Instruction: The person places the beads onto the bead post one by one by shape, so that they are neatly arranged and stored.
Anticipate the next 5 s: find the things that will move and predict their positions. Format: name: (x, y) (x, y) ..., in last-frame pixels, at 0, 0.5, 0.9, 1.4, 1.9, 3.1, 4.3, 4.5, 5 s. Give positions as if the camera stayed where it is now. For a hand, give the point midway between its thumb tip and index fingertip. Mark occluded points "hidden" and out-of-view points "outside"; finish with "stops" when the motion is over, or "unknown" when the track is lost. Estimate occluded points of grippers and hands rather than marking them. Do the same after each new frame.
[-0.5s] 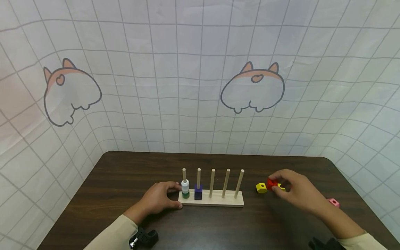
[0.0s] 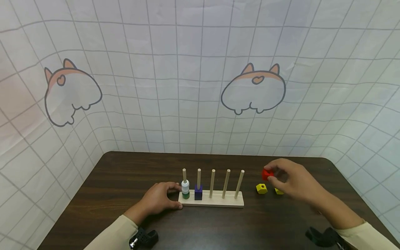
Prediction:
red square bead: (267, 174) (260, 169) (252, 167) (243, 168) (235, 168) (216, 170) (201, 168) (199, 169) (198, 174)
right hand: (263, 173) (257, 168) (248, 166) (239, 167) (232, 166) (214, 169) (199, 166) (197, 168) (196, 171)

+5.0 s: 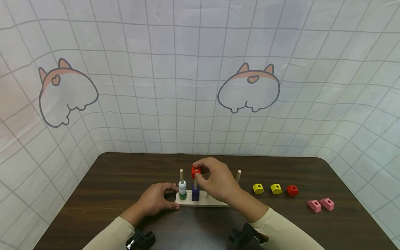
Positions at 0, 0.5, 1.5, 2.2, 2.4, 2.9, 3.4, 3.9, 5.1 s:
red square bead: (196, 172) (196, 176) (195, 186) stops
right hand: (194, 170) (196, 171) (198, 177) (205, 182) (209, 185) (226, 191) (249, 185) (256, 184) (252, 178)

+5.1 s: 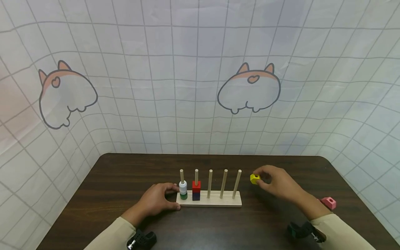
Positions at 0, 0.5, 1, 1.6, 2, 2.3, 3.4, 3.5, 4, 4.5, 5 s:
yellow polygonal bead: (255, 179) (252, 170) (247, 162) (236, 161) (229, 162) (225, 164) (211, 168) (210, 168) (209, 171) (211, 173) (211, 175)
right hand: (253, 177) (250, 169) (246, 162) (235, 160) (229, 162) (225, 163) (212, 167) (211, 167) (210, 169) stops

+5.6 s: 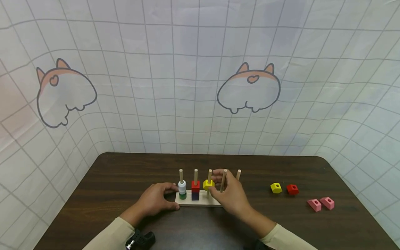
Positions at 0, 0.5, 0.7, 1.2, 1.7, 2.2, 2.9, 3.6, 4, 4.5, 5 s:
yellow polygonal bead: (209, 185) (208, 191) (208, 193) stops
yellow polygonal bead: (276, 187) (276, 187) (276, 187) (276, 187) (276, 187) (276, 187) (276, 187) (276, 187) (275, 188) (271, 187) (264, 178)
right hand: (210, 179) (210, 185) (210, 186) (210, 186) (215, 180) (226, 183) (259, 178) (270, 180) (270, 184) (267, 184) (261, 176)

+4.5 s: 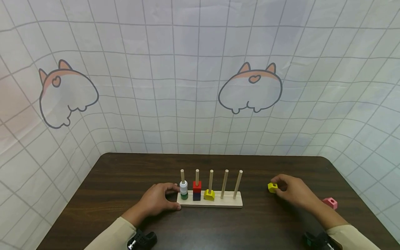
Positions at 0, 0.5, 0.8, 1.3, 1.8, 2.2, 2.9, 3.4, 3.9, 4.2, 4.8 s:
yellow polygonal bead: (273, 187) (265, 178) (263, 174) (258, 167) (252, 164) (248, 162) (237, 163) (230, 164) (224, 164) (220, 165) (213, 167)
right hand: (269, 185) (263, 176) (261, 172) (256, 165) (251, 163) (246, 161) (236, 162) (230, 164) (223, 164) (220, 164) (213, 164)

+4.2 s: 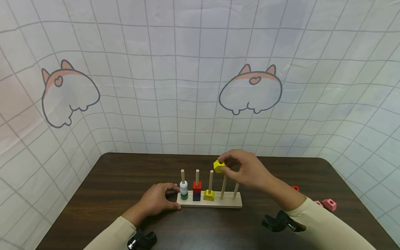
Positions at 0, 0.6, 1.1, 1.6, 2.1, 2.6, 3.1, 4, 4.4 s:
yellow polygonal bead: (219, 166) (212, 167) (211, 170) (211, 174) (210, 178) (210, 184) (210, 190) stops
right hand: (219, 165) (212, 165) (210, 168) (210, 171) (211, 174) (214, 173) (213, 178) (218, 179) (229, 185)

